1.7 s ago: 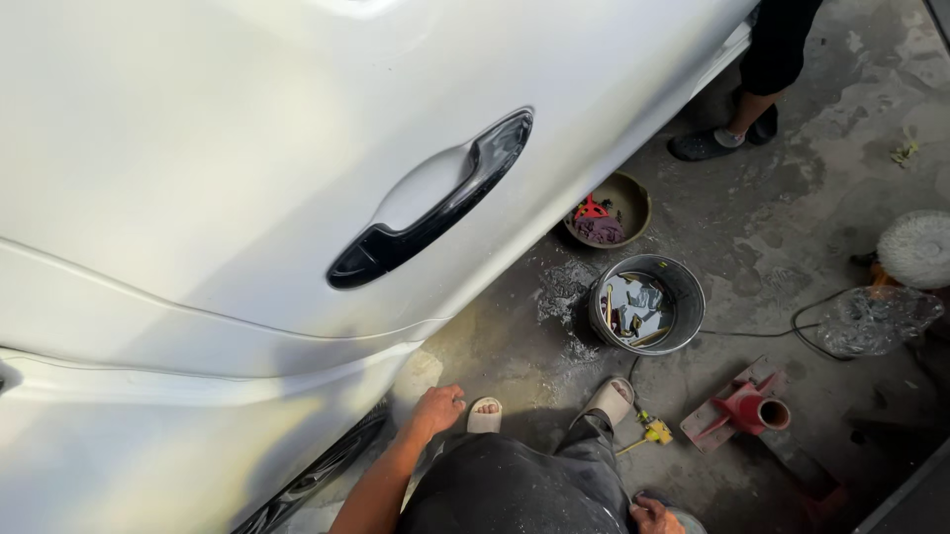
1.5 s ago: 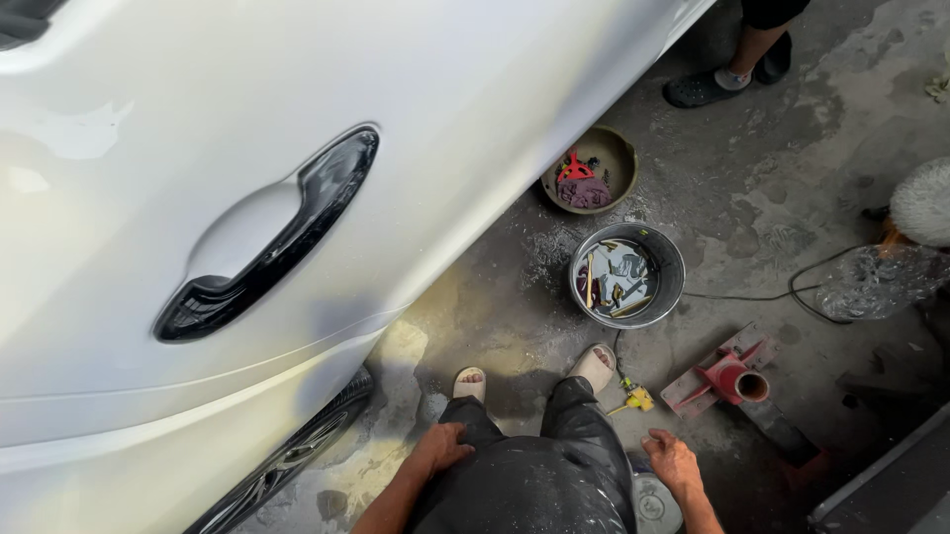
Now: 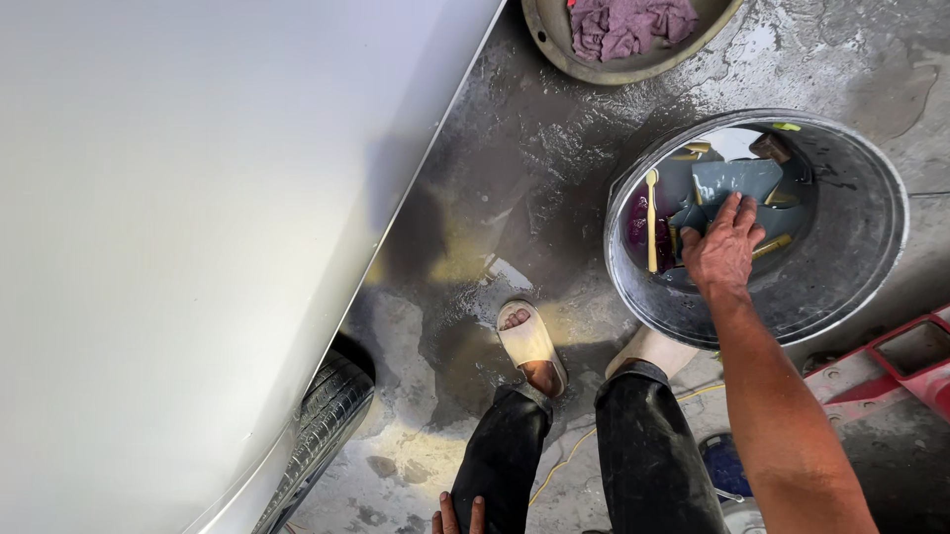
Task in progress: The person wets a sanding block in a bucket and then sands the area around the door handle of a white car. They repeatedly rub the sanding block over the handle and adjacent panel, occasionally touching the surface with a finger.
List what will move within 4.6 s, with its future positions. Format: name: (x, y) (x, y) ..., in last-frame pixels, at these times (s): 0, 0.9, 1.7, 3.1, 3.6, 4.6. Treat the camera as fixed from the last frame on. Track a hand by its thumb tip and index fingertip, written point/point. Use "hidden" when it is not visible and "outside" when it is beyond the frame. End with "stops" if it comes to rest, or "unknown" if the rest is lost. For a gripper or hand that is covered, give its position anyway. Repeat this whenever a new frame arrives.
grey and yellow folded sandpaper: hidden hidden hidden hidden (683, 182) (752, 226)
left hand: (498, 492)/(482, 454) (482, 490)/(479, 454) (514, 522)/(484, 467) (479, 499)/(471, 465) (501, 519)/(473, 475) outside/(492, 462)
right hand: (665, 199)/(756, 133) (741, 181)/(763, 160) (673, 198)/(693, 205) (641, 173)/(711, 119) (677, 140)/(667, 151) (757, 197)/(752, 199)

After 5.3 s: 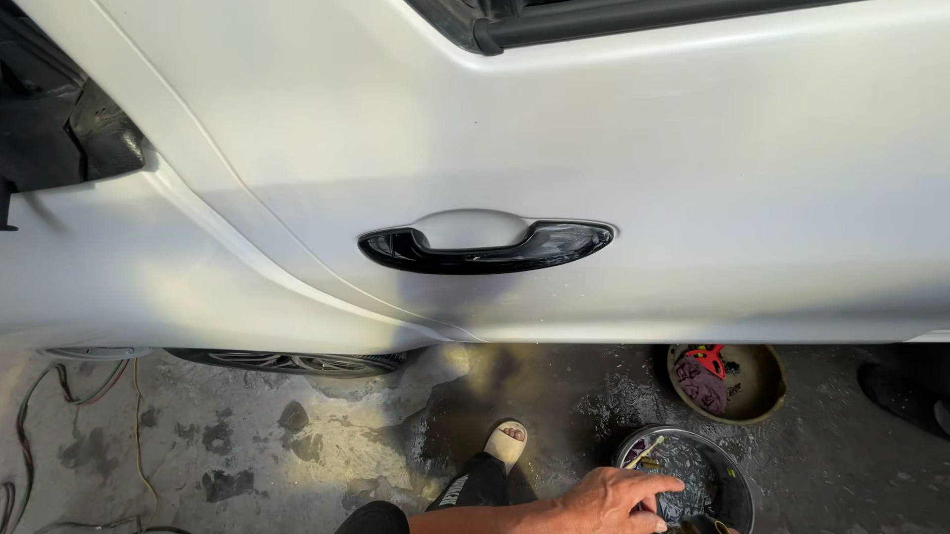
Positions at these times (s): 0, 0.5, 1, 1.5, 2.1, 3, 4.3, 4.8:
grey and yellow folded sandpaper: (704, 525) outside (619, 532) (577, 469) (602, 357) (473, 467) (534, 308) (614, 317)
left hand: (653, 523)/(668, 494) outside (580, 512)/(584, 516) (380, 358)/(377, 323) (407, 405)/(425, 379) (465, 419)/(473, 421) (432, 400)/(448, 407) (437, 400)/(450, 404)
right hand: (706, 453)/(703, 462) (657, 444)/(654, 450) (632, 462)/(628, 461) (572, 456)/(583, 442) (575, 334)/(592, 334) (479, 470)/(500, 454) (509, 325)/(520, 291) (590, 335)/(603, 290)

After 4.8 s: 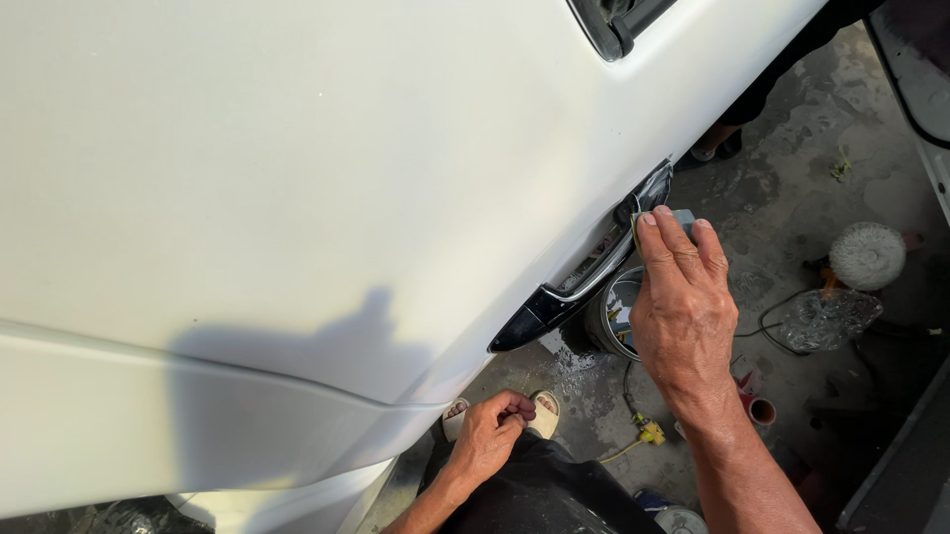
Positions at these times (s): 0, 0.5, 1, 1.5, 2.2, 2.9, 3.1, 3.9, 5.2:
grey and yellow folded sandpaper: (671, 224) (697, 176) (648, 261) (657, 254) (651, 258) (630, 289) (631, 294) (636, 304) (636, 289)
right hand: (658, 252)/(647, 212) (680, 232)/(659, 194) (640, 278)/(621, 235) (633, 317)/(610, 270) (657, 305)/(617, 263) (623, 318)/(597, 283) (610, 338)/(581, 297) (600, 355)/(567, 311) (605, 357)/(571, 306)

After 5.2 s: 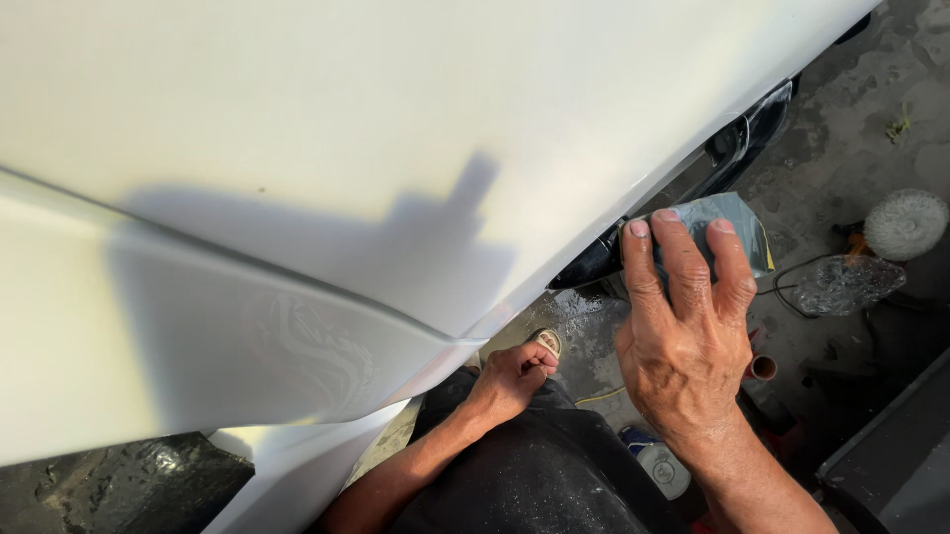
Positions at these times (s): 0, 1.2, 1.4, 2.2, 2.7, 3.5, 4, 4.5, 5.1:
grey and yellow folded sandpaper: (710, 233) (741, 178) (769, 152) (726, 165) (713, 189) (695, 207) (739, 131) (738, 110) (750, 92)
left hand: (539, 369)/(550, 367) (535, 371)/(541, 365) (535, 372)/(542, 366) (518, 373)/(527, 367) (520, 377)/(527, 371) (510, 381)/(520, 375) (515, 374)/(522, 369) (511, 375)/(519, 370) (531, 370)/(538, 362)
right hand: (657, 305)/(630, 246) (709, 206)/(714, 164) (726, 194)/(731, 149) (690, 216)/(722, 164) (670, 238)/(705, 179) (654, 247)/(690, 197) (719, 185)/(737, 132) (716, 175)/(739, 120) (748, 158)/(746, 111)

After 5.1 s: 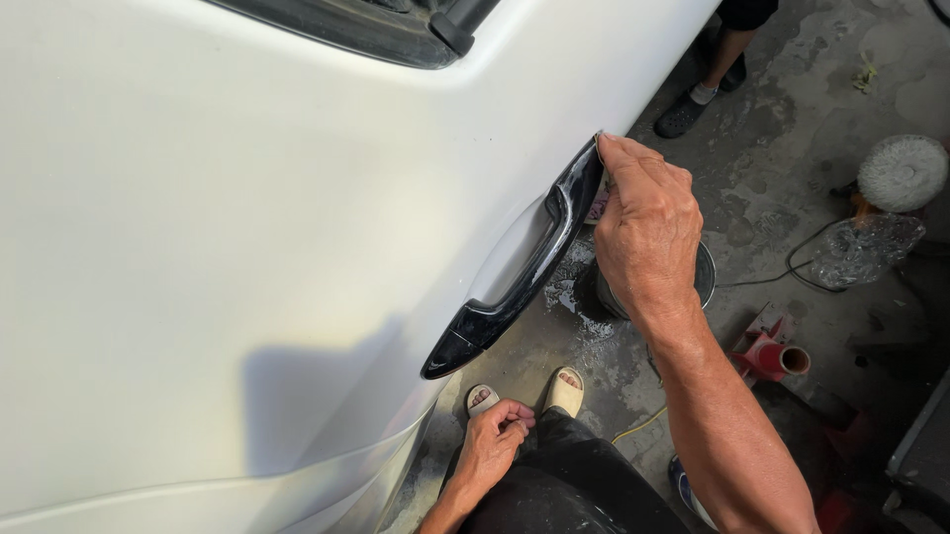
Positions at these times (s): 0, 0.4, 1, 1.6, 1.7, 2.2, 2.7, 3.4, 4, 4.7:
grey and yellow folded sandpaper: (600, 144) (617, 182) (618, 228) (584, 275) (613, 232) (567, 297) (590, 284) (609, 236) (652, 182) (652, 155)
right hand: (620, 198)/(603, 160) (621, 215)/(597, 172) (612, 259)/(584, 221) (594, 299)/(560, 265) (592, 287)/(565, 252) (566, 322)/(539, 284) (582, 340)/(539, 306) (604, 287)/(558, 256) (656, 233)/(612, 204) (663, 224)/(613, 186)

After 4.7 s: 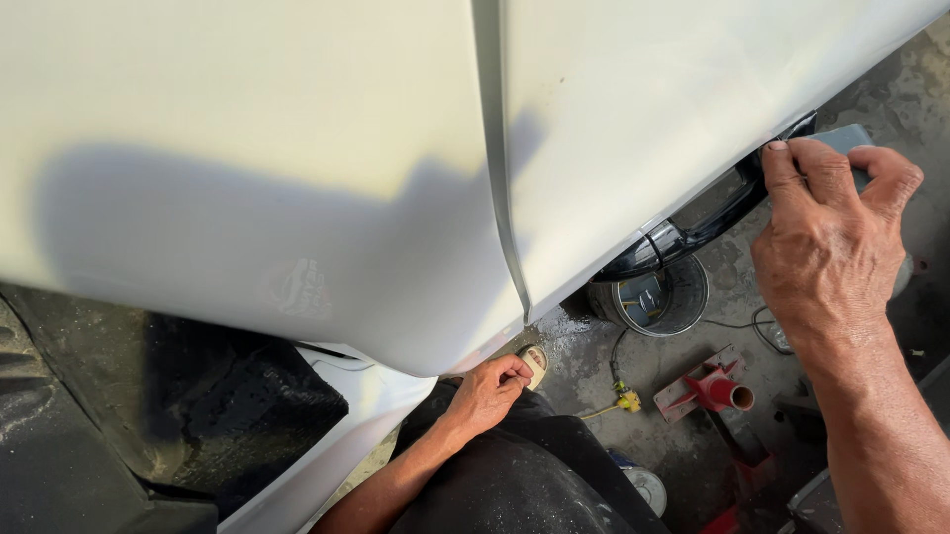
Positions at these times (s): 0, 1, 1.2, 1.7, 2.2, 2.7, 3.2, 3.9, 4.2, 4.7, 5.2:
grey and yellow folded sandpaper: (831, 148) (730, 232) (727, 248) (769, 222) (751, 221) (721, 246) (734, 232) (733, 247) (759, 228) (742, 295) (781, 291)
left hand: (519, 378)/(526, 376) (535, 382)/(539, 380) (534, 383)/(540, 381) (527, 383)/(534, 381) (523, 379)/(531, 376) (527, 381)/(532, 379) (532, 383)/(537, 381) (519, 383)/(526, 381) (532, 383)/(539, 379) (655, 338)/(642, 266) (751, 319)/(723, 256)
right hand: (801, 219)/(774, 167) (690, 296)/(666, 244) (690, 304)/(665, 245) (729, 258)/(722, 218) (741, 267)/(719, 225) (694, 308)/(671, 260) (691, 299)/(669, 249) (681, 299)/(676, 257) (713, 275)/(717, 243) (750, 297)/(755, 285) (774, 292)/(776, 279)

